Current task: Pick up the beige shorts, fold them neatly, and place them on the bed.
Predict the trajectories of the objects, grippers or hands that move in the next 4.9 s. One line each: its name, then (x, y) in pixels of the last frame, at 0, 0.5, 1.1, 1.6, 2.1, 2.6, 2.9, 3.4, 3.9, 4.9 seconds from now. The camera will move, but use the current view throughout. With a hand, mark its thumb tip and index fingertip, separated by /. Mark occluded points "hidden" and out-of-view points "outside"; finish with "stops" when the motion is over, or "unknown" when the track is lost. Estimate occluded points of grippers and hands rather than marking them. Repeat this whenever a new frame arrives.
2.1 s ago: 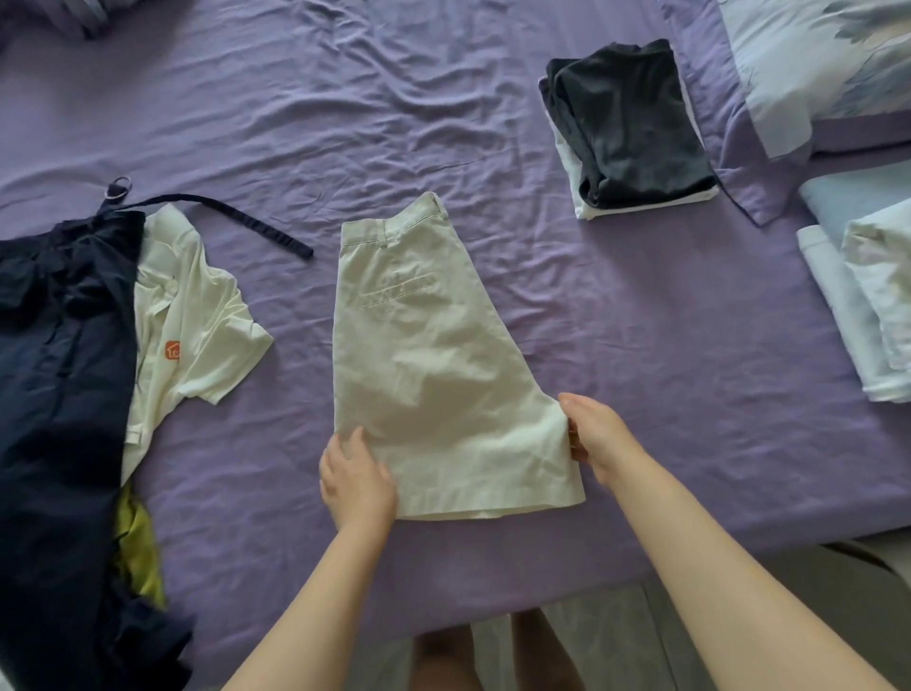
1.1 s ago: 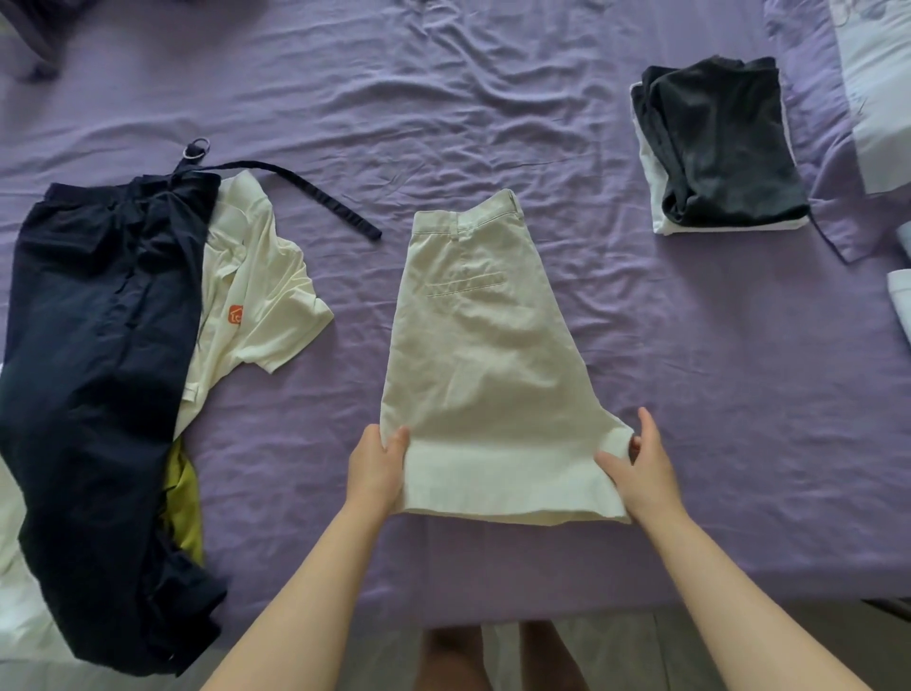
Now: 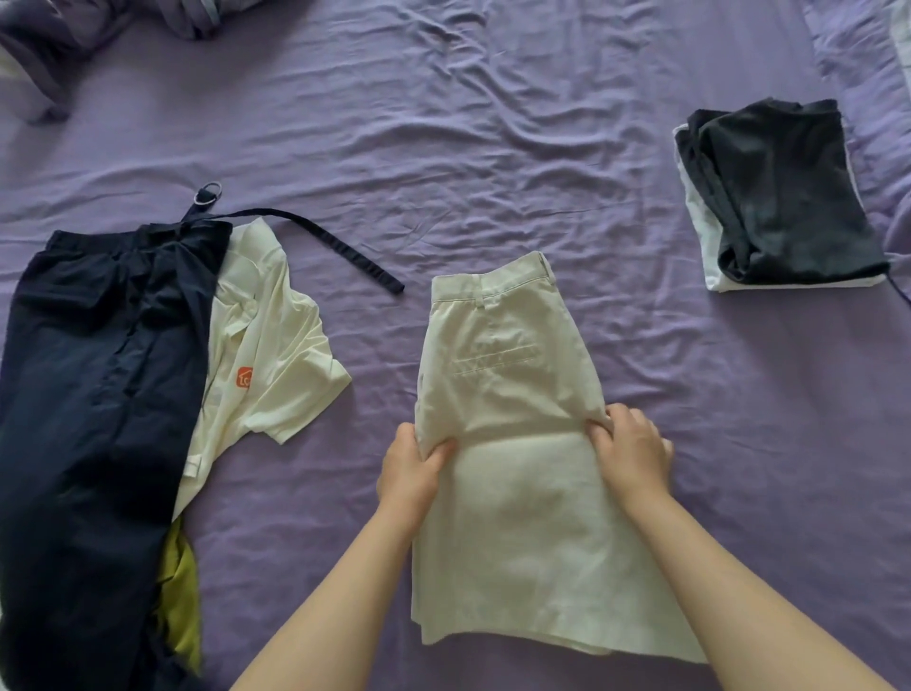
beige shorts: (515, 463) (514, 432) (500, 394) (543, 545) (557, 575) (549, 574) (538, 548) (536, 535) (544, 536) (553, 550)
left hand: (452, 437)/(428, 443) (434, 370)/(428, 377) (451, 284)/(446, 286) (466, 415)/(477, 400) (480, 594)/(424, 533) (451, 479)/(407, 425) (454, 484)/(409, 426) (446, 467)/(421, 425) (508, 525)/(502, 476) (475, 488)/(469, 492)
right hand: (590, 423)/(605, 415) (571, 358)/(576, 347) (523, 278)/(539, 262) (558, 351)/(549, 376) (598, 606)/(606, 546) (590, 521)/(586, 514) (594, 456)/(598, 458) (610, 454)/(637, 420) (552, 521)/(553, 493) (631, 519)/(642, 524)

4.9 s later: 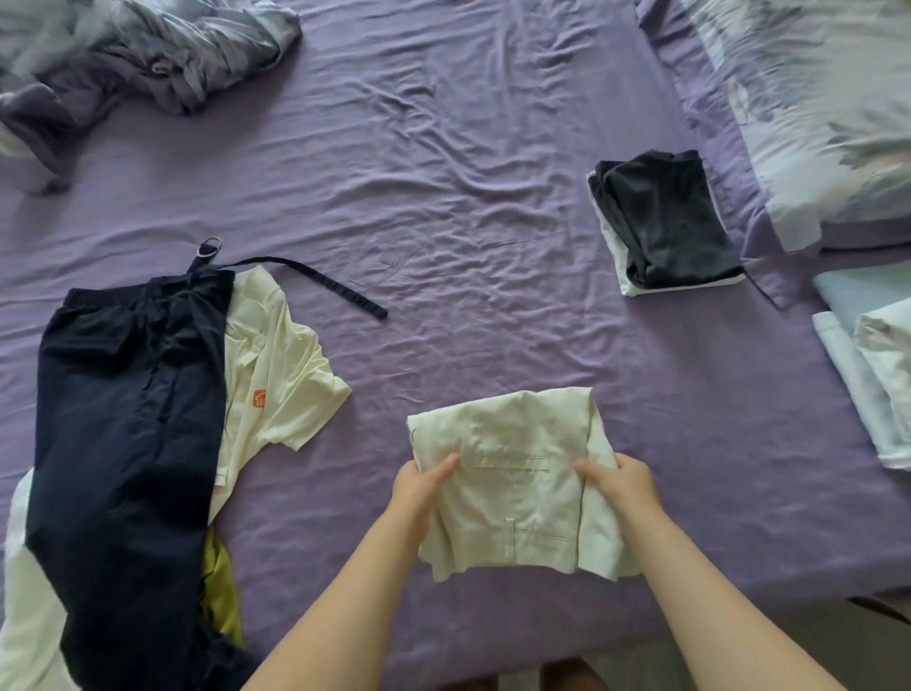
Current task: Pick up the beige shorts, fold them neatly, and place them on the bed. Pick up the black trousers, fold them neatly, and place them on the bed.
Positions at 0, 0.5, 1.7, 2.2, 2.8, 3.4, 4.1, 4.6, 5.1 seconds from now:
beige shorts: (515, 482) (755, 425) outside outside outside hidden hidden hidden hidden
black trousers: (125, 477) (125, 477) (125, 477) (125, 477) (125, 477) (125, 477) (125, 477) (125, 477) (187, 406)
left hand: (459, 457)/(455, 463) (612, 371)/(585, 369) outside outside (563, 585)/(543, 568) outside (30, 492)/(53, 498) (103, 391)/(117, 386) (155, 394)/(146, 388)
right hand: (573, 466)/(581, 469) (788, 393)/(794, 396) outside outside (602, 547)/(583, 498) outside (115, 442)/(126, 450) (156, 344)/(166, 342) (167, 305)/(178, 276)

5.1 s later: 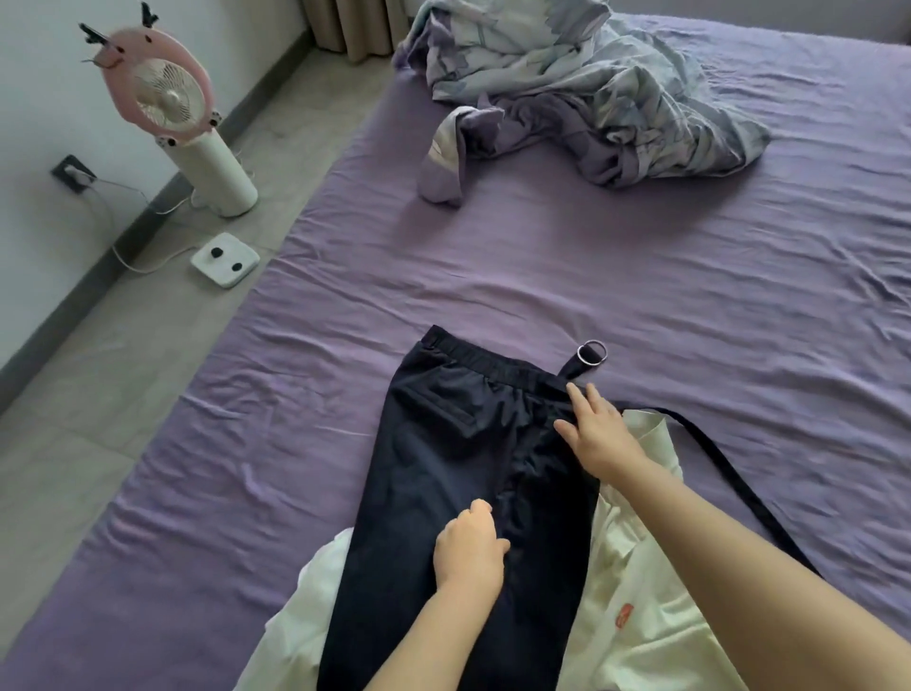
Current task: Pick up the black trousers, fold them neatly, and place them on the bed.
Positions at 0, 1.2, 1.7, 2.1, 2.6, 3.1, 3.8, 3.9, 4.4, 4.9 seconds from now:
black trousers: (463, 499) outside hidden hidden hidden hidden hidden hidden hidden hidden

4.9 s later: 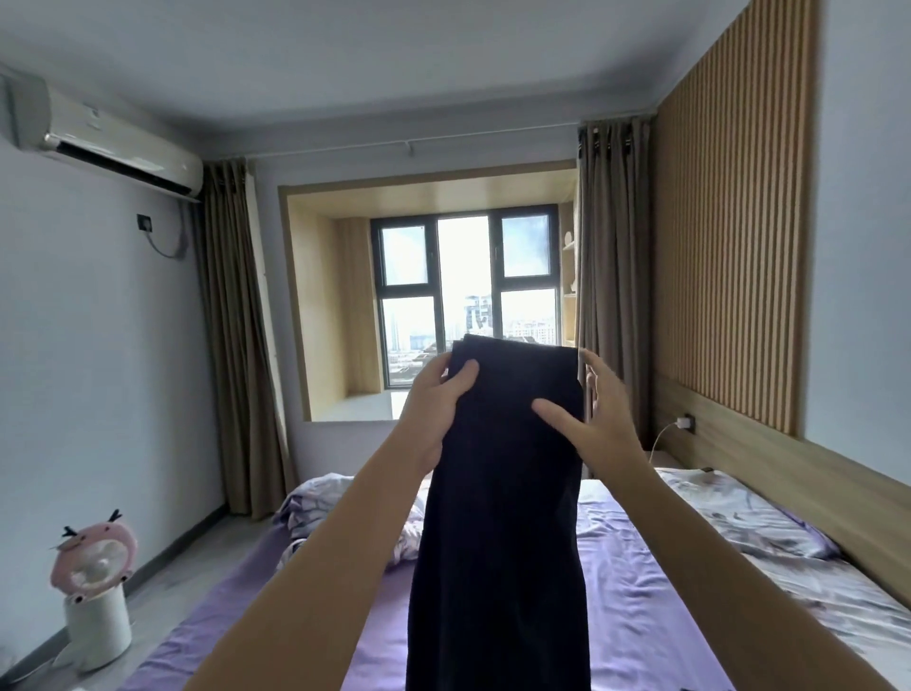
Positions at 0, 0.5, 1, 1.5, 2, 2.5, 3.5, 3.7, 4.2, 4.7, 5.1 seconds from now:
black trousers: (501, 541) (479, 548) (433, 573) (412, 610) (466, 643) (481, 667) outside outside outside outside outside
left hand: (477, 364)/(483, 356) (432, 380)/(430, 375) (465, 387)/(457, 394) (444, 439)/(374, 445) (470, 475)/(426, 421) (430, 479)/(388, 435) outside outside outside outside outside
right hand: (534, 402)/(573, 353) (488, 439)/(498, 409) (415, 457)/(424, 442) (458, 585)/(463, 574) (503, 615)/(504, 596) (517, 626)/(515, 624) outside outside outside outside outside

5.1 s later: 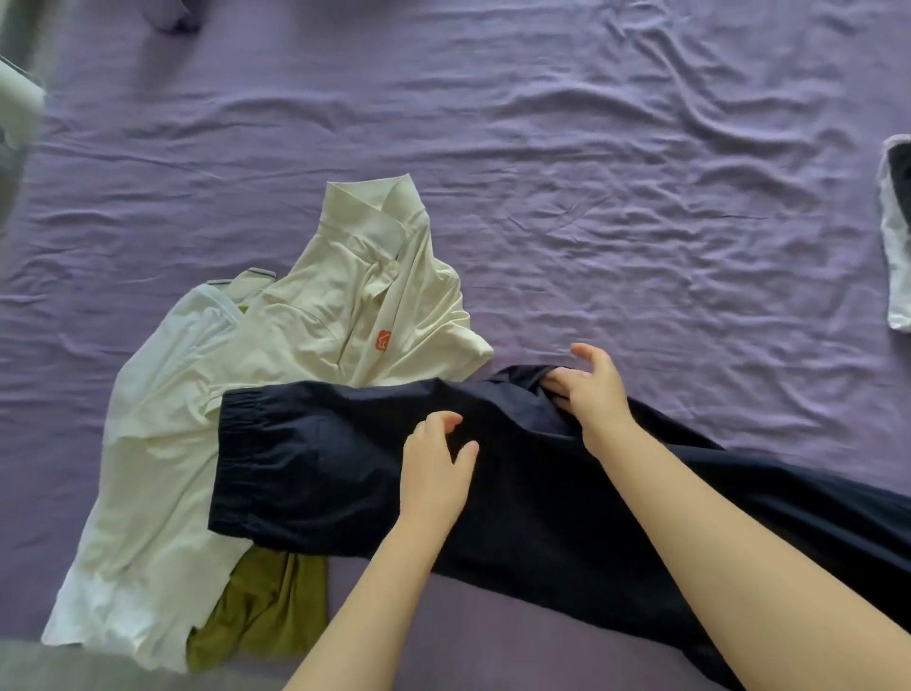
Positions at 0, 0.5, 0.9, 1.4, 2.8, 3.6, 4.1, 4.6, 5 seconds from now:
black trousers: (555, 506) (532, 492) (515, 485) (497, 479) (469, 553) (561, 551) (591, 588) (567, 561) (622, 559)
left hand: (474, 438)/(460, 413) (408, 465)/(387, 385) (376, 483)/(383, 404) (321, 405)/(302, 362) (199, 524)/(198, 491) (497, 447)/(505, 416) (697, 519)/(659, 526) (610, 458)/(616, 433) (647, 456)/(629, 439)
right hand: (555, 370)/(564, 347) (500, 377)/(506, 329) (500, 352)/(514, 350) (485, 365)/(486, 336) (469, 442)/(473, 431) (695, 466)/(701, 446) (756, 543)/(749, 519) (784, 516)/(779, 488) (907, 495)/outside

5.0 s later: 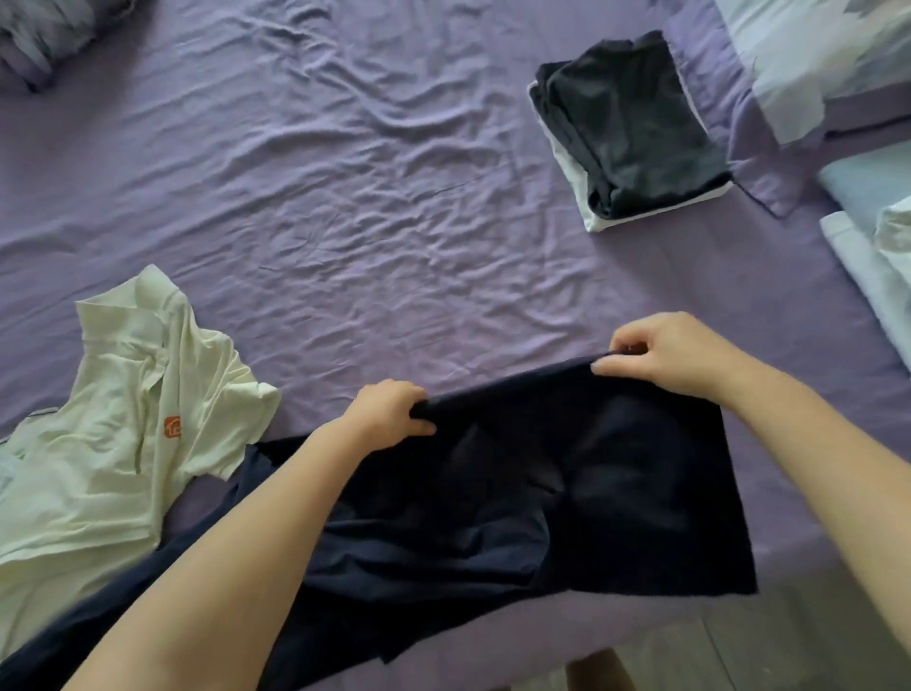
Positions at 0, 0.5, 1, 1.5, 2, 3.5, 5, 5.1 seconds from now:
black trousers: (413, 527) (484, 500) (533, 460) (575, 438) (556, 468) (545, 478) (623, 467) (651, 456)
left hand: (434, 423)/(419, 415) (541, 355)/(526, 363) (570, 333)/(559, 330) (612, 273)/(602, 289) (611, 325)/(604, 307) (573, 351)/(560, 314) (752, 236)/(720, 294) (769, 242)/(748, 258)
right hand: (592, 366)/(622, 371) (622, 396)/(664, 362) (679, 429)/(688, 414) (743, 430)/(756, 413) (767, 430)/(777, 429) (772, 438)/(815, 415) (725, 317)/(755, 285) (758, 310)/(795, 267)

